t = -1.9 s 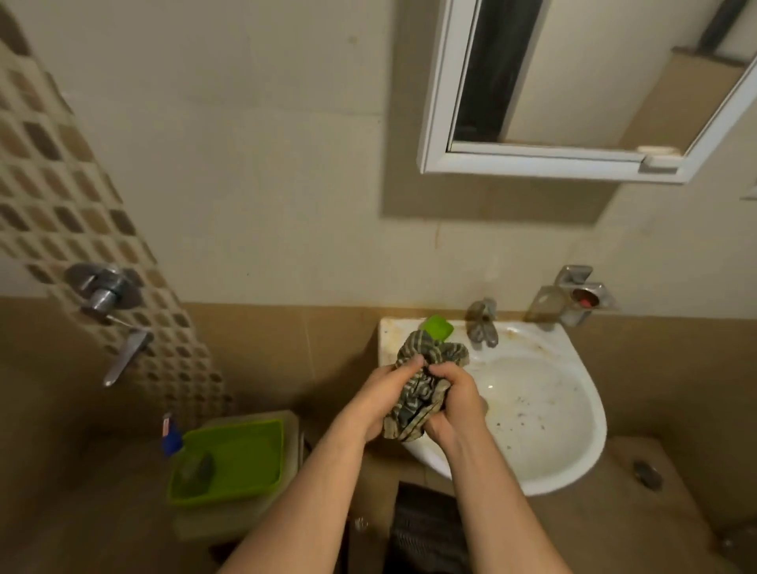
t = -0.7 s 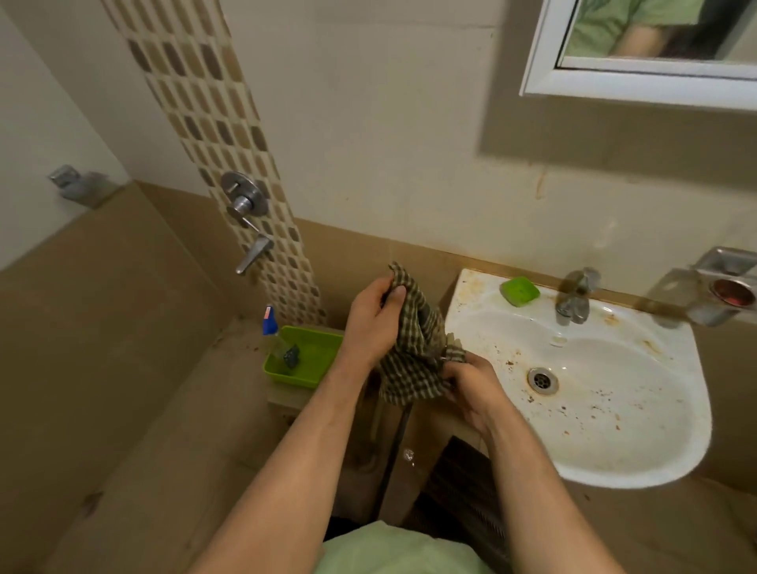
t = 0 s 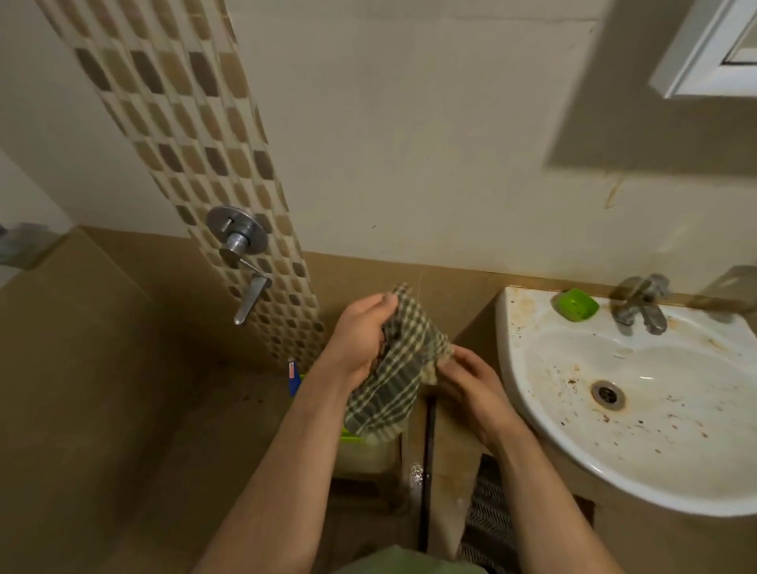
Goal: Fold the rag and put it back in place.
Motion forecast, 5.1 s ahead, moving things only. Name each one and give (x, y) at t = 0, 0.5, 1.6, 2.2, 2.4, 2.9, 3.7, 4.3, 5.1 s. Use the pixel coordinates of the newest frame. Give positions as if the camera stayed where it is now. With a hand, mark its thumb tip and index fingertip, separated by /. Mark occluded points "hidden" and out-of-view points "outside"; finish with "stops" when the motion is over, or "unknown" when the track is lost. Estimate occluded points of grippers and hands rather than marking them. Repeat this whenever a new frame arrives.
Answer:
green checkered rag: (399, 361) (393, 370) (511, 413) (546, 436) (524, 462) (478, 464) (438, 460) (423, 435) (464, 443)
left hand: (392, 302)/(409, 302) (396, 322)/(400, 331) (483, 390)/(464, 372) (452, 441)/(445, 439) (469, 436)/(459, 450) (485, 435)/(487, 446) (427, 415)/(443, 421) (414, 396)/(431, 402) (422, 390)/(439, 394)
right hand: (433, 361)/(434, 348) (416, 373)/(414, 385) (566, 352)/(549, 348) (630, 387)/(620, 376) (570, 412)/(585, 393) (491, 443)/(501, 418) (475, 457)/(458, 446) (420, 456)/(431, 442) (504, 437)/(499, 410)

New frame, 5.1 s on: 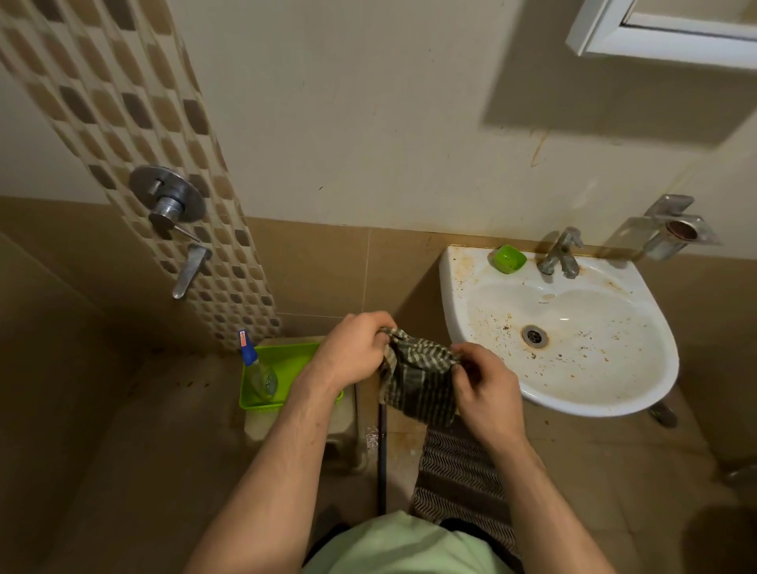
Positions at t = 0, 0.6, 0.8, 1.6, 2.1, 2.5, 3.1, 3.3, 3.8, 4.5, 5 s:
green checkered rag: (420, 376) (396, 374) (399, 371) (442, 298) (413, 439) (420, 436) (419, 424) (428, 411) (430, 407) (375, 415) (320, 369)
left hand: (380, 334)/(396, 336) (387, 335)/(404, 342) (380, 331)/(399, 339) (398, 215)/(409, 233) (414, 405)/(417, 414) (406, 416)/(406, 410) (394, 417)/(398, 384) (400, 406)/(398, 399) (404, 403)/(405, 386) (348, 420)/(343, 412) (293, 376)/(292, 368)
right hand: (455, 367)/(450, 344) (429, 359)/(431, 358) (414, 382)/(422, 387) (534, 246)/(551, 200) (440, 411)/(430, 410) (457, 412)/(449, 413) (450, 425)/(441, 383) (452, 416)/(448, 412) (455, 389)/(447, 387) (400, 410)/(390, 400) (340, 366)/(336, 362)

